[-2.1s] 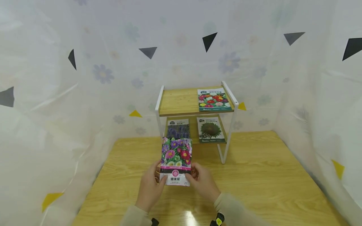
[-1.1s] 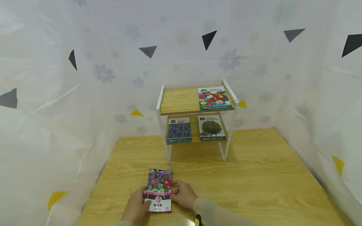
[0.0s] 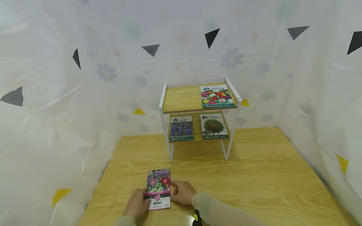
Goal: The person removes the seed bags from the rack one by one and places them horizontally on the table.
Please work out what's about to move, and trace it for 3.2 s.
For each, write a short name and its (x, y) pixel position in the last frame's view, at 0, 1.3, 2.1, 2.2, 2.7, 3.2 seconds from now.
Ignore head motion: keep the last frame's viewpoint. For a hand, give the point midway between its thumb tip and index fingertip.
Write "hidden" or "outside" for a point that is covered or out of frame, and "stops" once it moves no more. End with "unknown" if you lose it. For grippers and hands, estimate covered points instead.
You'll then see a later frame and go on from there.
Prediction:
left hand: (150, 195) (152, 184) (169, 146) (171, 140) (188, 115) (203, 104)
right hand: (171, 191) (176, 186) (215, 141) (218, 137) (230, 111) (230, 104)

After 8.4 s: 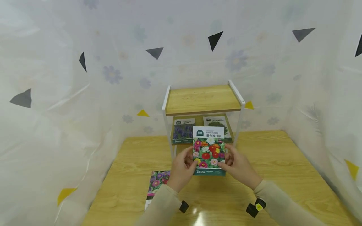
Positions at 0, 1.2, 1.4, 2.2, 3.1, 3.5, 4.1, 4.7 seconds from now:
green and white multicolored zinnia seed packet: (209, 151) (192, 187) (190, 189) stops
left hand: (198, 153) (185, 188) (183, 191) (184, 196) (183, 196) (183, 196) (183, 196) (183, 185)
right hand: (222, 154) (201, 182) (199, 184) (198, 186) (198, 186) (198, 185) (199, 186) (202, 181)

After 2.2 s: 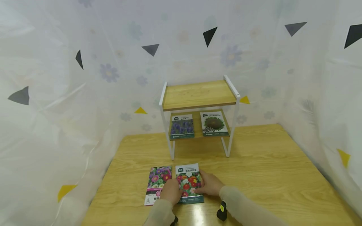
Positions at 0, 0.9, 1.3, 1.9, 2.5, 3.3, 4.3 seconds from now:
left hand: (183, 190) (182, 190) (182, 190) (182, 190) (182, 179) (184, 147) (186, 130)
right hand: (197, 180) (197, 179) (196, 179) (197, 179) (201, 175) (199, 150) (192, 124)

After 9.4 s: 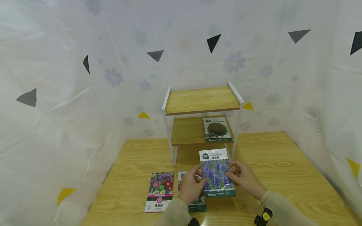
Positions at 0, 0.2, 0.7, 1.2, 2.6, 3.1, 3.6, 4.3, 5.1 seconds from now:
purple lavender seed packet: (217, 173) (218, 176) (222, 184) (221, 188) stops
left hand: (206, 171) (209, 175) (214, 185) (216, 191) (217, 198) (218, 200) (217, 193) (217, 182) (209, 147)
right hand: (229, 171) (230, 172) (232, 178) (231, 182) (232, 184) (232, 185) (232, 185) (233, 183) (229, 155)

